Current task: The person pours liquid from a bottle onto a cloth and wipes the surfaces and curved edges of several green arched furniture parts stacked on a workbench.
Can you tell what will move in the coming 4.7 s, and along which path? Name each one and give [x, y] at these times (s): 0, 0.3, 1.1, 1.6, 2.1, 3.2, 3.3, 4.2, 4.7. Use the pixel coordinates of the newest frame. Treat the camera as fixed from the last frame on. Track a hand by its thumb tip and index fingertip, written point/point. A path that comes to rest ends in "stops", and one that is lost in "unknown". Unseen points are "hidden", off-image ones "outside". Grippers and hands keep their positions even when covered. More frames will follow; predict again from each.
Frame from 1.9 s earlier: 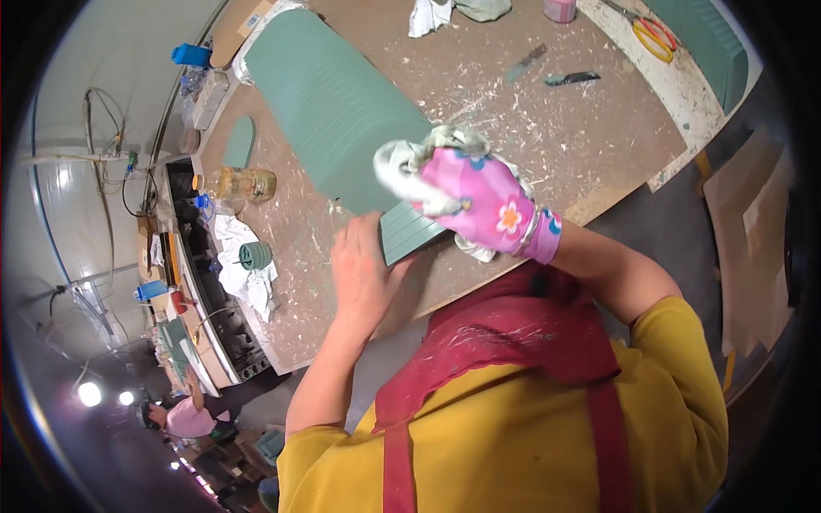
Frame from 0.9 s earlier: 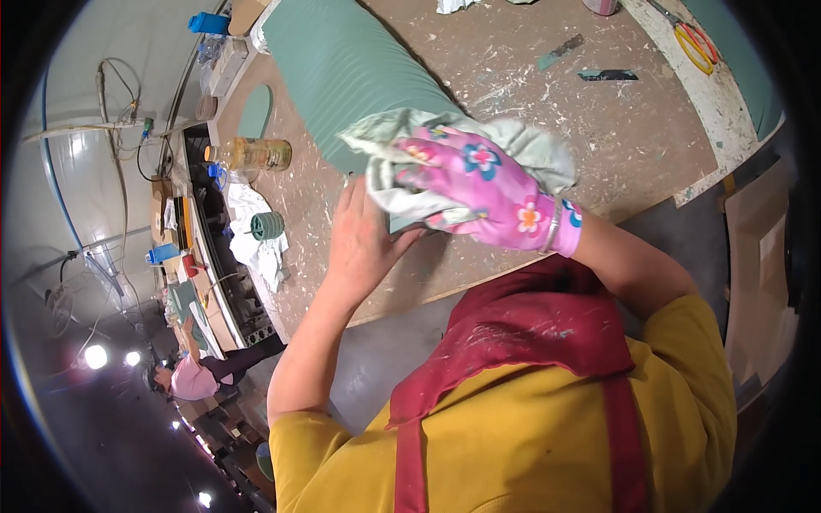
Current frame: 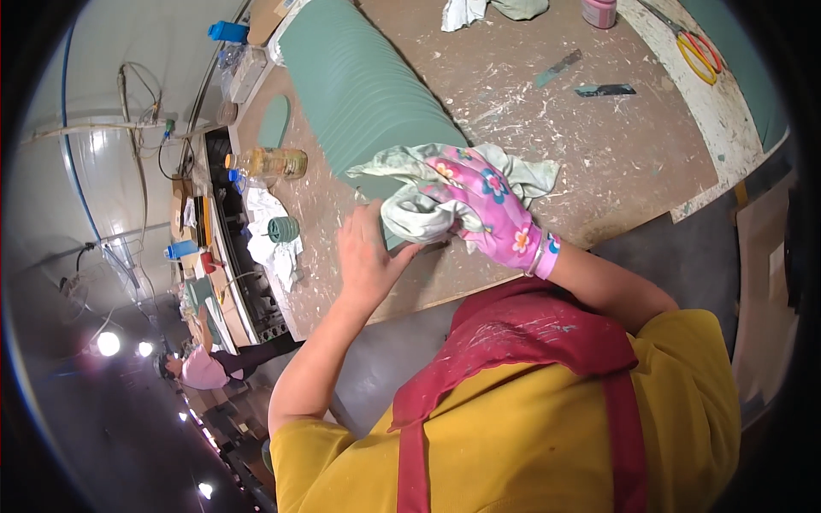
stained white-green cloth: [434, 190] [523, 147] [443, 174] [444, 156] [471, 140] [445, 168] [466, 142] [477, 152] [382, 164]
bunch of green arched panels: [400, 236] [439, 211] [431, 228] [434, 214] [437, 200] [441, 231] [449, 223] [427, 254] [427, 254]
bunch of green arched panels: hidden hidden hidden hidden hidden hidden hidden [409, 166] [405, 234]
left hand: [416, 243]/[384, 200] [421, 245]/[384, 203] [423, 249]/[393, 207] [422, 247]/[388, 200] [422, 241]/[387, 194] [428, 258]/[398, 218] [430, 258]/[399, 217] [403, 183]/[356, 132] [415, 230]/[400, 199]
right hand: [448, 226]/[418, 182] [534, 155]/[524, 137] [483, 211]/[453, 188] [465, 200]/[442, 175] [461, 181]/[453, 162] [468, 194]/[449, 183] [480, 181]/[462, 174] [483, 175]/[481, 166] [434, 166]/[413, 128]

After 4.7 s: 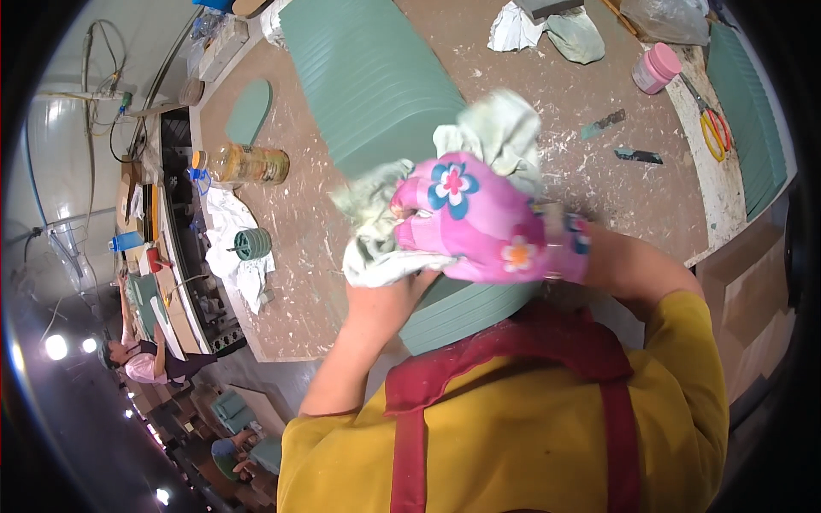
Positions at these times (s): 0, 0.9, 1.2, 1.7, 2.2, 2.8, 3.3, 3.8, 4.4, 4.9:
stained white-green cloth: [417, 199] [460, 174] [447, 198] [453, 184] [500, 105] [309, 195] [318, 151] [314, 136] [322, 145] [322, 152]
plastic bottle with orange cap: [250, 164] [250, 164] [250, 164] [250, 164] [250, 164] [250, 164] [250, 164] [263, 176] [223, 199] [231, 190]
bunch of green arched panels: [439, 285] [444, 242] [429, 255] [404, 276] [445, 233] [453, 240] stops
left hand: [441, 275]/[428, 239] [439, 265]/[411, 219] [433, 290]/[409, 237] [430, 272]/[397, 233] [420, 280]/[383, 240] [296, 214]/[293, 191] [248, 185]/[240, 187] [270, 195]/[225, 163] [214, 210]/[211, 172] [223, 211]/[211, 168]
right hand: [479, 212]/[463, 164] [473, 239]/[454, 198] [432, 274]/[412, 217] [431, 268]/[400, 220] [490, 57]/[474, 47] [302, 160]/[289, 163] [326, 132]/[311, 133] [318, 131]/[302, 125] [329, 107]/[311, 116] [322, 112]/[297, 119]

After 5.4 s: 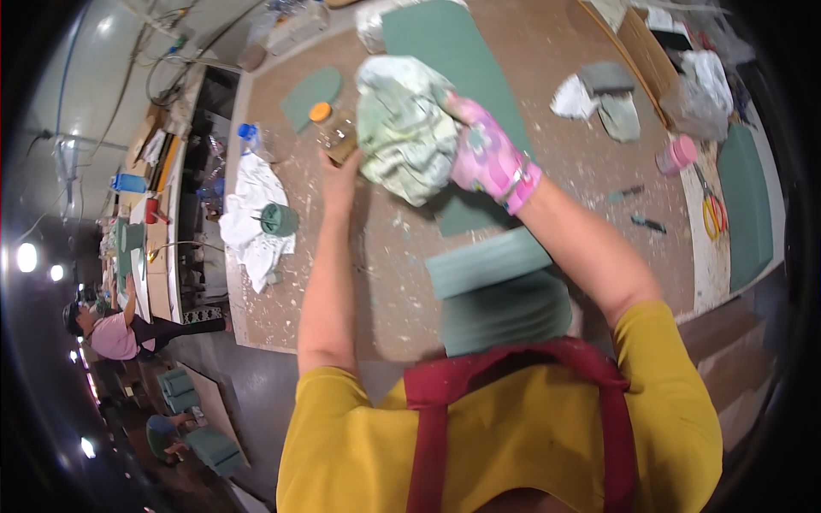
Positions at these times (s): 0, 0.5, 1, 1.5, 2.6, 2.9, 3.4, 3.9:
stained white-green cloth: [405, 128] [454, 91] [555, 205] [552, 223] [548, 221] [542, 205] [527, 208] [557, 220]
plastic bottle with orange cap: [335, 133] [367, 148] stops
bunch of green arched panels: [488, 263] [488, 263] [493, 257] [488, 262] [494, 262] [474, 288] [476, 260] [488, 251]
left hand: [362, 152]/[336, 141] [470, 302]/[462, 234] [465, 283]/[459, 239] [454, 289]/[451, 244] [459, 292]/[455, 247] [478, 288]/[478, 240] [476, 276]/[474, 226] [482, 269]/[479, 223]
right hand: [441, 91]/[406, 90] [502, 62]/[454, 54] [558, 255]/[555, 228] [546, 237]/[547, 212] [546, 218]/[533, 205] [542, 244]/[536, 211] [510, 243]/[502, 233] [566, 260]/[527, 229]

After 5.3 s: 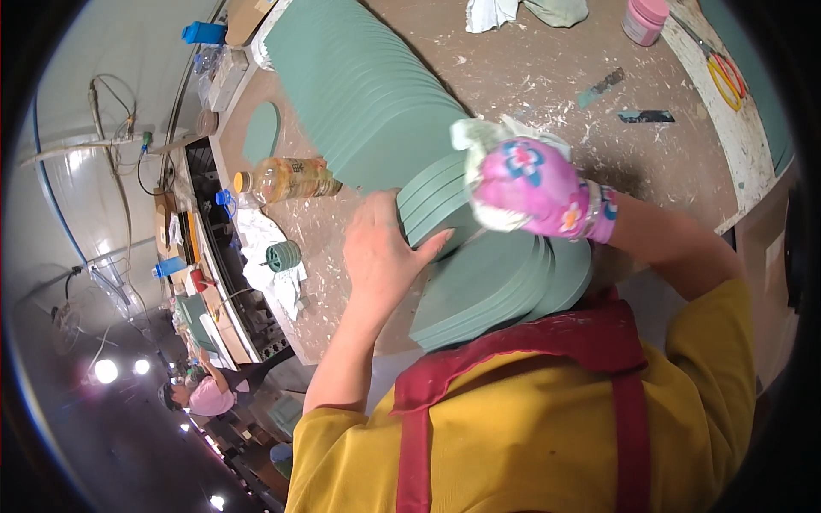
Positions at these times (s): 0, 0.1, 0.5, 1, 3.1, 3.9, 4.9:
stained white-green cloth: [488, 154] [491, 153] [521, 150] [479, 163] [495, 155] [490, 174] [487, 166]
bunch of green arched panels: [443, 201] [442, 200] [456, 204] [426, 235] [463, 221] [453, 233] [469, 225]
left hand: [438, 234]/[397, 194] [437, 232]/[395, 192] [444, 238]/[403, 198] [452, 250]/[414, 214] [452, 252]/[414, 213] [452, 257]/[425, 216] [446, 257]/[421, 214]
right hand: [490, 200]/[468, 181] [492, 204]/[471, 179] [514, 184]/[497, 153] [480, 241]/[451, 200] [499, 193]/[484, 173] [506, 250]/[490, 249] [499, 185]/[476, 161]

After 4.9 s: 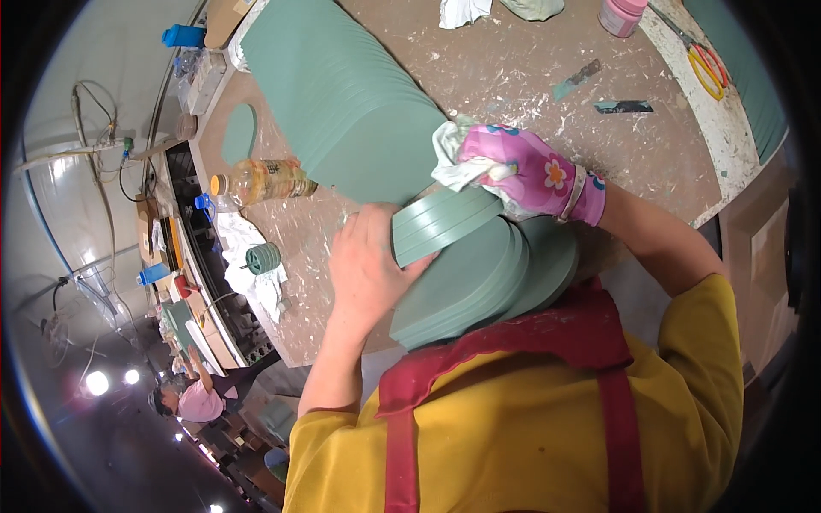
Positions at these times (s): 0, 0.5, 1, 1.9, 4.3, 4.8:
stained white-green cloth: [462, 159] [444, 159] [460, 158] [498, 151] [450, 153] [469, 154]
bunch of green arched panels: [445, 219] [426, 225] [443, 217] [451, 210] [439, 209] [446, 205]
left hand: [424, 252]/[397, 209] [421, 247]/[390, 202] [429, 247]/[397, 203] [431, 240]/[399, 202] [430, 249]/[390, 201] [423, 243]/[430, 182]
right hand: [475, 178]/[451, 154] [440, 208]/[420, 170] [463, 189]/[446, 160] [507, 151]/[498, 140] [442, 123]/[413, 141] [473, 139]/[468, 124]

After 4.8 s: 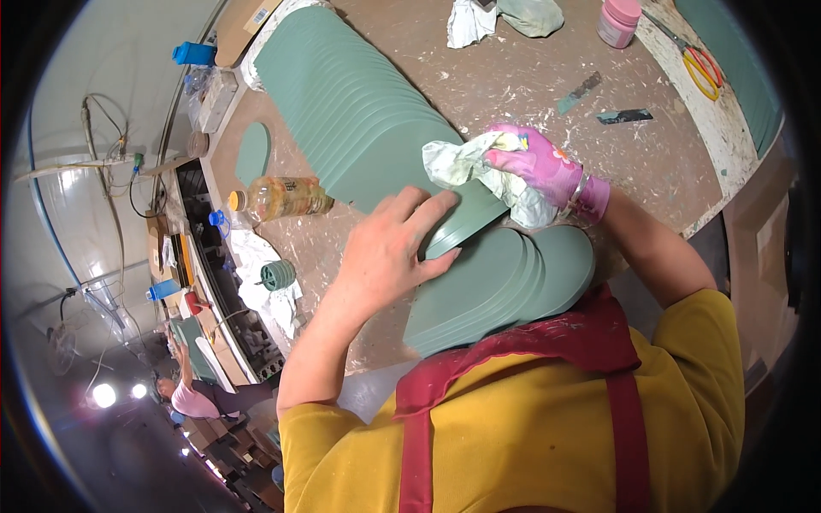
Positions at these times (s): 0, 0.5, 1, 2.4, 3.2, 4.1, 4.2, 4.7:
stained white-green cloth: [481, 169] [538, 174] [500, 148] [470, 128] [488, 122] [478, 152] [476, 151] [519, 138]
plastic bottle with orange cap: [286, 198] [286, 198] [286, 198] [357, 174] [348, 161] [379, 190] [340, 181] [270, 177]
bunch of green arched panels: [462, 218] [438, 240] [447, 253] stops
left hand: [440, 255]/[446, 197] [413, 300]/[379, 242] [404, 299]/[403, 250] [361, 219]/[314, 171] [335, 203]/[330, 138] [377, 228]/[353, 174] [339, 219]/[307, 177] [276, 177]/[257, 180]
right hand: [485, 155]/[478, 141] [562, 173]/[554, 152] [522, 132]/[504, 116] [488, 95]/[452, 82] [499, 75]/[458, 82] [501, 100]/[443, 112] [504, 99]/[449, 112] [550, 92]/[504, 92]

